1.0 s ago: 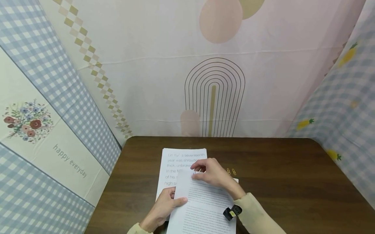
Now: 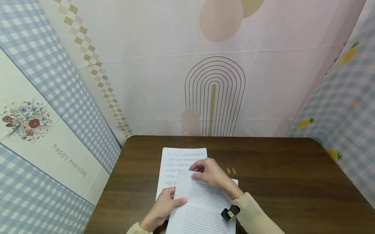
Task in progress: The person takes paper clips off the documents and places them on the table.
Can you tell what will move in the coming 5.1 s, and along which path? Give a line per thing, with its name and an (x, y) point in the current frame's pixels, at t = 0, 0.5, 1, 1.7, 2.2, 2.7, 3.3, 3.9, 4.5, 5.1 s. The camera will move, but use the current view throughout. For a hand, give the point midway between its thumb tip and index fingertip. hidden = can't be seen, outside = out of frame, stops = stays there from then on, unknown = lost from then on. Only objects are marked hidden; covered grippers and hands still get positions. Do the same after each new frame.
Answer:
blue paper clip: (195, 172) (196, 171) (197, 170) (196, 171) (197, 168) (205, 166) (227, 163) hidden hidden hidden
right hand: (193, 174) (194, 172) (194, 172) (196, 172) (198, 169) (206, 167) (228, 163) (238, 169) stops

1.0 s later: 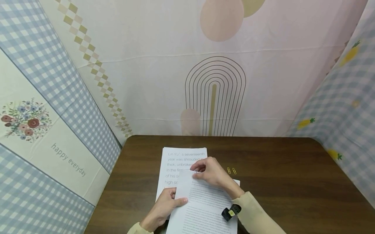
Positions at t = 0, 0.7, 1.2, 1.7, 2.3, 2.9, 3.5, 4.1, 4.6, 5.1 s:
blue paper clip: (196, 172) (195, 173) (196, 170) (204, 168) (226, 165) hidden hidden hidden hidden hidden
right hand: (194, 173) (195, 174) (198, 171) (205, 169) (227, 165) (238, 171) (239, 172) stops

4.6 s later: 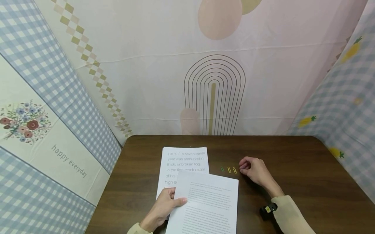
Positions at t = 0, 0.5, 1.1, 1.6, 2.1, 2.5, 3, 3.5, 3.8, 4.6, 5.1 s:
white document with small print: (204, 205) (204, 205) (203, 204) (203, 204) (203, 203) (202, 202) (195, 197) (187, 190) (184, 187) (184, 182) (183, 181)
left hand: (188, 199) (188, 199) (188, 198) (188, 197) (188, 197) (187, 196) (180, 186) (171, 172) (170, 168) (165, 171) (165, 169)
right hand: (241, 169) (241, 170) (240, 170) (241, 168) (241, 169) (241, 169) (232, 169) (213, 185) (209, 182) (206, 175) (207, 174)

